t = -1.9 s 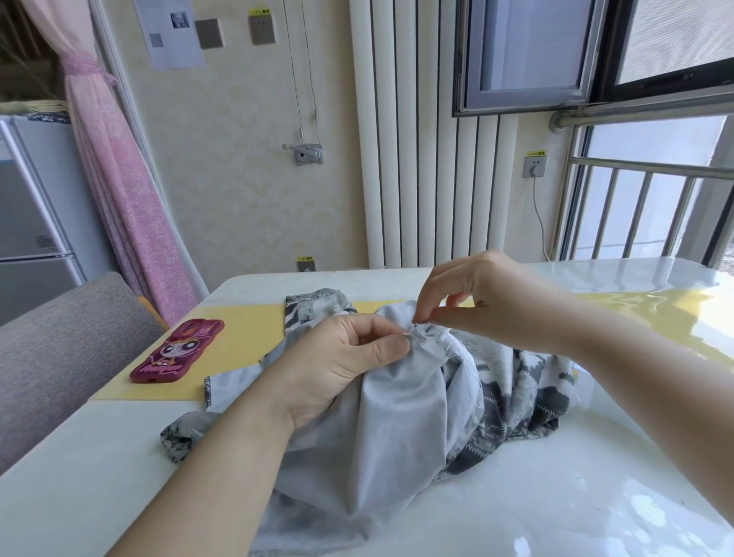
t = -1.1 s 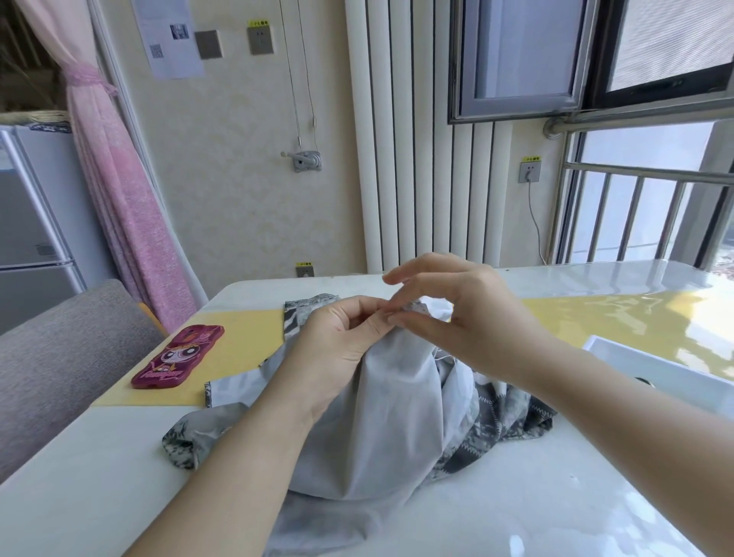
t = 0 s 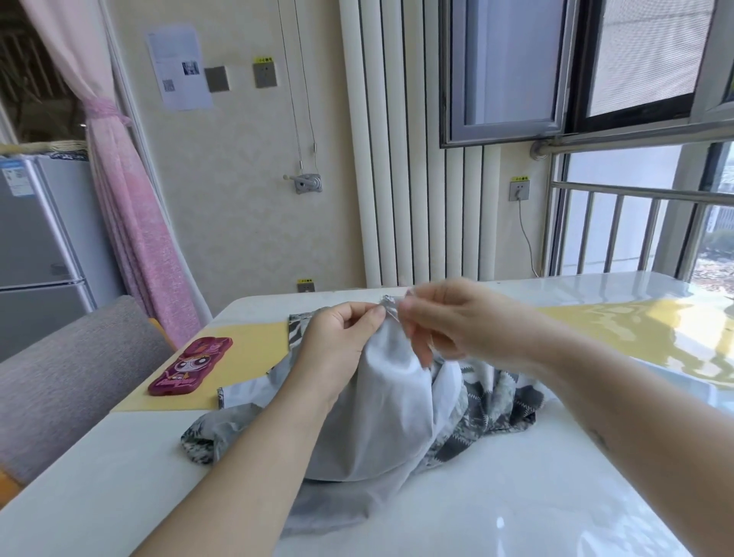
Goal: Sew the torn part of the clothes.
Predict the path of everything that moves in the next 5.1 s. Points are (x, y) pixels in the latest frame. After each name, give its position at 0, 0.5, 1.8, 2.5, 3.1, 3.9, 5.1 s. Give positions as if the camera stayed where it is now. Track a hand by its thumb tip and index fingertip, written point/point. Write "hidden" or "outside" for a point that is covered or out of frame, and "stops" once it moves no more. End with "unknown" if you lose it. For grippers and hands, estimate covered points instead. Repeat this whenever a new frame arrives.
gray patterned garment: (384, 413) (382, 417) (377, 419) (377, 414) (380, 419) (376, 415) (372, 422)
sewing needle with white thread: (406, 308) (414, 304) (404, 341) (412, 294) (410, 317) (413, 290) (405, 324)
left hand: (382, 307)/(391, 313) (384, 304)/(393, 307) (376, 301)/(384, 303) (377, 300)/(385, 300) (372, 294)/(378, 295) (387, 321)/(391, 323) (387, 322)/(390, 322)
right hand: (394, 309)/(414, 345) (391, 317)/(441, 325) (394, 389)/(434, 345) (389, 346)/(433, 318) (412, 394)/(448, 340) (398, 317)/(438, 289) (414, 323)/(412, 330)

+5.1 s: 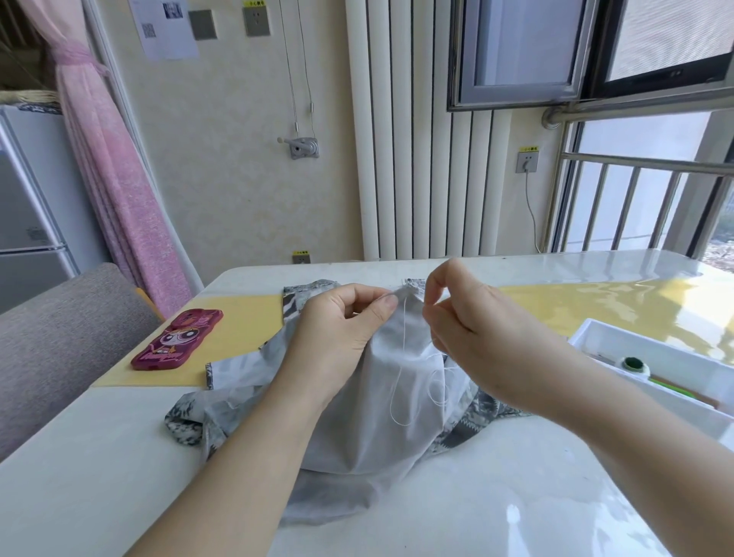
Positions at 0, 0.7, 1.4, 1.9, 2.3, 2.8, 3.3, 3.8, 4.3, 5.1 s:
gray patterned garment: (376, 408) (375, 409) (376, 411) (379, 411) (373, 407) (378, 398) (380, 398) (379, 394) (385, 385) (380, 383)
sewing needle with white thread: (419, 299) (415, 304) (411, 308) (401, 306) (390, 308) (387, 272) (458, 195) (438, 171) (452, 245) (476, 181)
left hand: (395, 296)/(399, 296) (396, 294)/(401, 296) (399, 294)/(404, 296) (388, 294)/(390, 293) (376, 287)/(383, 285) (382, 287)/(389, 290) (386, 289)/(391, 290) (368, 282)/(375, 284) (364, 274)/(371, 277) (361, 263)/(368, 268)
right hand: (428, 299)/(426, 306) (423, 308)/(419, 313) (421, 310)/(417, 312) (409, 300)/(402, 303) (395, 315)/(395, 323) (416, 235)/(416, 259) (440, 195)/(438, 199) (433, 181)/(432, 190) (453, 240)/(457, 254) (479, 177)/(476, 189)

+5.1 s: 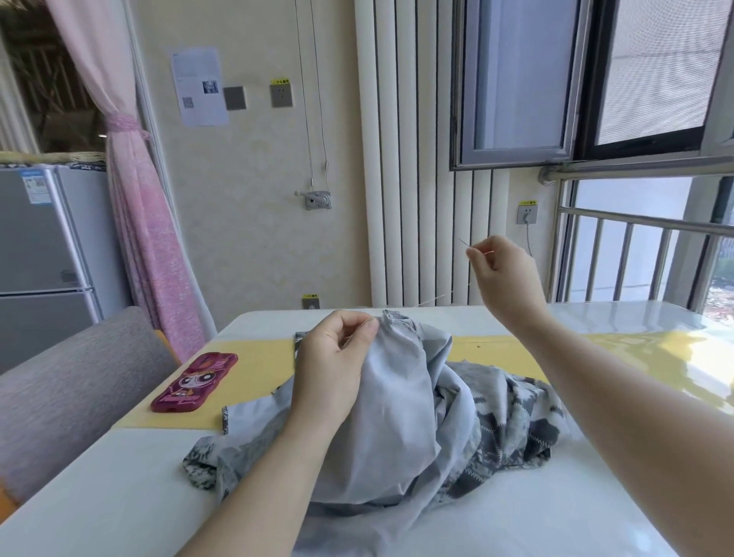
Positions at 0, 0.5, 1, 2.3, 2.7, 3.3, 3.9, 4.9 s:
gray patterned garment: (388, 431) (382, 431) (387, 443) (398, 449) (397, 453) (393, 452) stops
sewing needle with white thread: (471, 247) (392, 304) (430, 337) (444, 357) (440, 344) (438, 362) (430, 364) (418, 374)
left hand: (372, 319)/(378, 323) (380, 319)/(388, 321) (413, 355)/(412, 360) (416, 361)/(421, 374) (420, 374)/(426, 383) (415, 372)/(421, 380) (410, 372)/(416, 384) (413, 371)/(422, 379)
right hand: (474, 244)/(472, 254) (392, 310)/(396, 317) (429, 357)/(433, 351) (451, 380)/(455, 376) (446, 351)/(433, 347) (440, 359)/(425, 366) (435, 361)/(423, 365) (422, 355)/(405, 359)

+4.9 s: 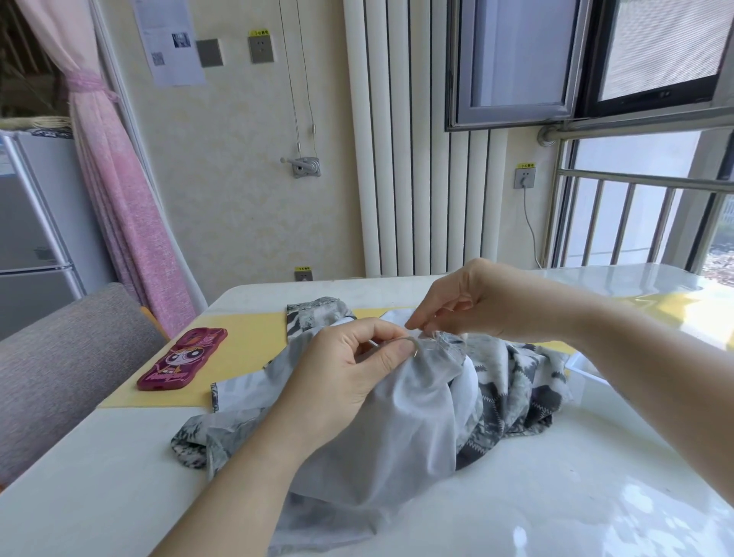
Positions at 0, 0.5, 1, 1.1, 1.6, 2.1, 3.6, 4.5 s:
sewing needle with white thread: (417, 343) (400, 356) (401, 359) (397, 361) (468, 326) (400, 302) (423, 275) (410, 392)
left hand: (412, 341)/(422, 349) (405, 330)/(413, 336) (411, 324)/(420, 333) (408, 322)/(419, 329) (359, 288)/(368, 293) (373, 291)/(388, 292) (368, 287)/(379, 293) (359, 287)/(368, 291)
right hand: (420, 324)/(402, 328) (435, 287)/(406, 276) (408, 329)/(408, 331) (405, 325)/(407, 329) (473, 334)/(477, 346) (380, 316)/(383, 298) (378, 317)/(391, 319) (400, 406)/(409, 401)

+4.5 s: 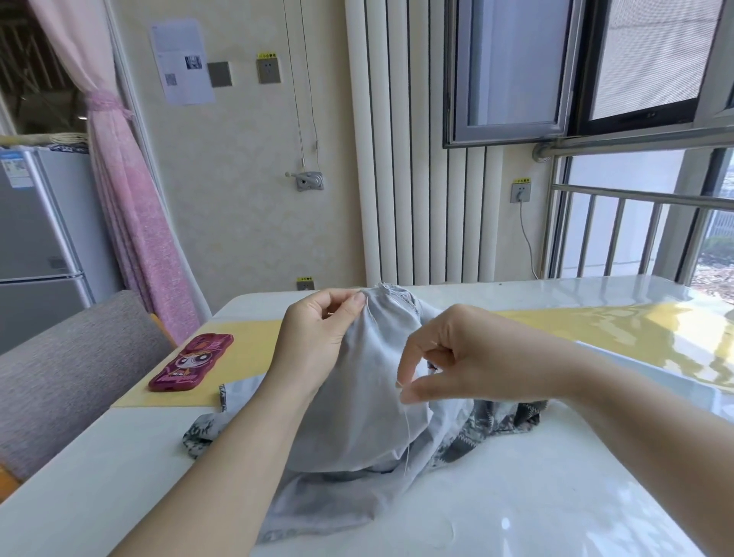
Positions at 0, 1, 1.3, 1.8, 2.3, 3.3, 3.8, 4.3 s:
sewing needle with white thread: (404, 381) (448, 268) (398, 320) (394, 328) (394, 330) (390, 326) (382, 308) (384, 302)
left hand: (360, 292)/(368, 296) (388, 324)/(391, 323) (382, 323)/(386, 324) (382, 320)/(386, 323) (383, 317)/(388, 324) (376, 314)/(381, 319) (375, 310)/(382, 316) (394, 325)/(400, 332)
right hand: (395, 394)/(403, 389) (429, 282)/(431, 292) (407, 324)/(394, 349) (403, 337)/(392, 358) (407, 337)/(393, 357) (391, 336)/(394, 334) (380, 350)/(376, 340) (384, 309)/(379, 324)

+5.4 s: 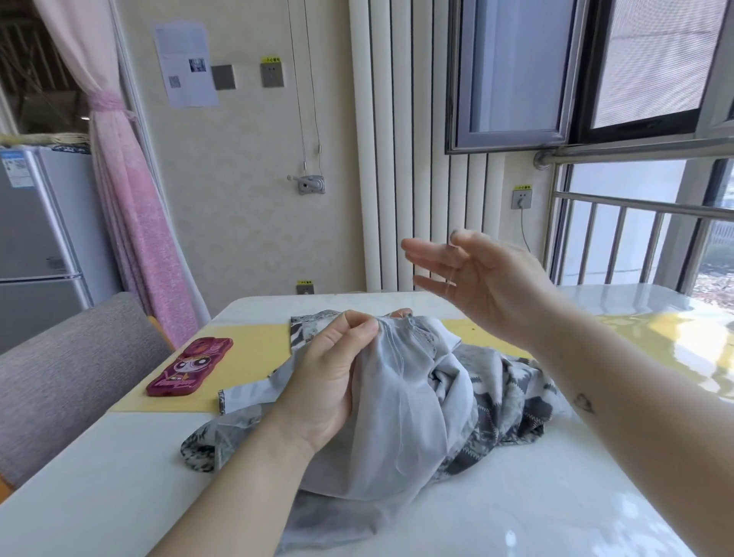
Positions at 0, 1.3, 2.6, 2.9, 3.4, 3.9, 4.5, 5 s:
sewing needle with white thread: (450, 266) (485, 258) (411, 302) (438, 332) (438, 344) (436, 348) (427, 355) (404, 332)
left hand: (379, 323)/(379, 329) (372, 317)/(375, 323) (390, 319)/(385, 331) (403, 347)/(406, 352) (403, 352)/(408, 357) (405, 354)/(412, 363) (415, 358)/(419, 369) (400, 340)/(407, 347)
right hand: (445, 241)/(456, 252) (487, 264)/(481, 270) (417, 312)/(422, 315) (446, 344)/(442, 342) (433, 340)/(429, 345) (436, 342)/(429, 350) (427, 357)/(423, 365) (406, 335)/(401, 329)

